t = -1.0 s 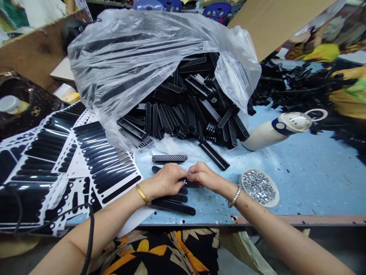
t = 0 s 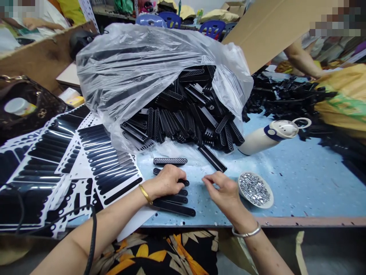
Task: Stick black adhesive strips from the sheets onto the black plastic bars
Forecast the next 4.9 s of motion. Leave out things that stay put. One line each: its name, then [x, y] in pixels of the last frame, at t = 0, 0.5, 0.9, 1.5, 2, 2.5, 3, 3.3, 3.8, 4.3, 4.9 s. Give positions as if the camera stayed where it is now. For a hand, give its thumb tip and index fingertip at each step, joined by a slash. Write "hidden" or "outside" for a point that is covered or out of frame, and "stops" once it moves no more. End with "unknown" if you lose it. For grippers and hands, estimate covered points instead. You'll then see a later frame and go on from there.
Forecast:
left hand: [182, 184]/[185, 184] [178, 182]/[178, 182] [166, 177]/[169, 182] stops
right hand: [203, 177]/[200, 179] [185, 179]/[189, 186] [186, 179]/[189, 187] [189, 179]/[193, 188] [189, 178]/[192, 187] [189, 178]/[193, 186] [189, 177]/[194, 186] [189, 177]/[193, 186] [187, 176]/[193, 184] [189, 170]/[188, 177] [189, 167]/[188, 175]

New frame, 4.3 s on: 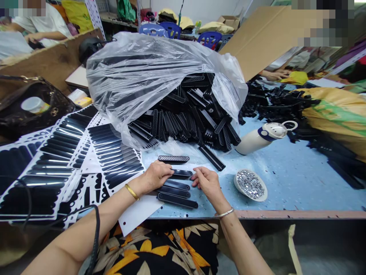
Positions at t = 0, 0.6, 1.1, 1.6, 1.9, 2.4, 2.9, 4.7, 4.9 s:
black plastic bar: [179, 174] [179, 174] [181, 177] [177, 176] [176, 175] [172, 179] [178, 177] stops
white sheet of black adhesive strips: [118, 170] [118, 170] [118, 170] [118, 170] [118, 170] [118, 170] [118, 172] [126, 180] [122, 185]
black adhesive strip: hidden hidden hidden hidden hidden [130, 184] [130, 184] [159, 162] [193, 157]
left hand: [171, 173]/[173, 177] [171, 174]/[174, 176] [186, 171]/[176, 172] [180, 159]/[174, 169] [166, 162]/[169, 169] [116, 228]/[117, 231] [113, 214]/[118, 220] [103, 184]/[108, 187] [92, 186]/[94, 180]
right hand: [192, 166]/[190, 174] [192, 164]/[190, 172] [188, 171]/[190, 179] [190, 172]/[192, 181] [177, 177]/[181, 170] [165, 179]/[168, 171] [132, 214]/[113, 218] [160, 155]/[164, 163] [201, 156]/[199, 154]

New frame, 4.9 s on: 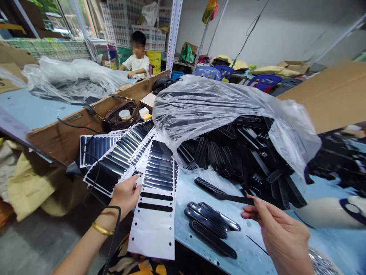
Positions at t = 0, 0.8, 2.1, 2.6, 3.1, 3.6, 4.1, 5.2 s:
black plastic bar with lattice pattern: [212, 189] [212, 189] [212, 199] stops
black adhesive strip: [236, 199] [218, 192] [209, 198] stops
left hand: [142, 184]/[143, 180] [220, 189]/[211, 190] [199, 193]/[203, 191] stops
right hand: [253, 201]/[248, 198] [235, 209]/[231, 203] [226, 203]/[220, 201] [223, 203]/[217, 200] stops

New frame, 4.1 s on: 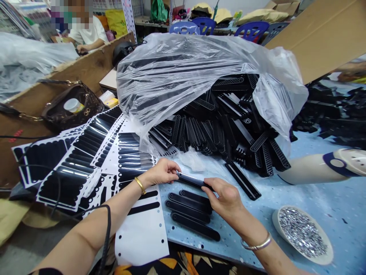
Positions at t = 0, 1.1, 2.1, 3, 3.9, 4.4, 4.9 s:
left hand: [179, 180]/[181, 175] [179, 180]/[181, 176] [181, 174]/[180, 175] [183, 171]/[181, 175] [179, 172]/[180, 175] [184, 174]/[182, 176] [184, 175]/[184, 175]

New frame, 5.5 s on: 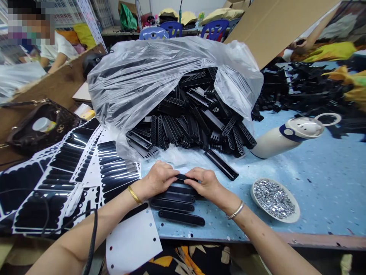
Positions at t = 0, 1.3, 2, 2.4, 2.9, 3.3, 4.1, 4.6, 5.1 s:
black plastic bar with lattice pattern: [180, 179] [181, 179] [185, 179] [182, 181] [177, 179] [180, 188] [180, 183] [178, 183] [177, 182]
black plastic bar: [183, 189] [183, 189] [183, 189] [183, 189] [183, 189] [178, 195] [180, 192] [177, 190] [176, 189]
black adhesive strip: [180, 178] [181, 178] [185, 178] [182, 180] [177, 178] [180, 187] [180, 182] [178, 182] [177, 181]
left hand: [176, 178]/[178, 176] [178, 180]/[183, 174] [184, 182]/[183, 177] [186, 176]/[181, 176] [169, 173]/[169, 176] [168, 228]/[162, 181] [163, 184]/[165, 170] [161, 172]/[167, 167] [166, 180]/[166, 164]
right hand: [184, 179]/[182, 179] [205, 180]/[200, 180] [192, 173]/[193, 180] [190, 174]/[196, 186] [184, 173]/[191, 183] [184, 194]/[187, 178] [198, 178]/[188, 178] [196, 181]/[187, 180] [194, 180]/[186, 180]

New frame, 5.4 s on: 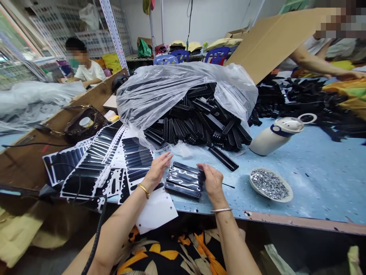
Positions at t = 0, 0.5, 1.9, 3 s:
black plastic bar with lattice pattern: [187, 168] [185, 169] [169, 176] [161, 168]
black plastic bar: [186, 173] [184, 175] [176, 180] [170, 168]
bunch of black plastic bars: [184, 185] [183, 186] [185, 179] [179, 166]
left hand: [170, 158]/[172, 152] [170, 155]/[175, 154] [173, 182]/[169, 170] [170, 167]/[172, 163]
right hand: [205, 163]/[198, 166] [198, 165]/[192, 168] [181, 174]/[190, 173] [174, 163]/[176, 163]

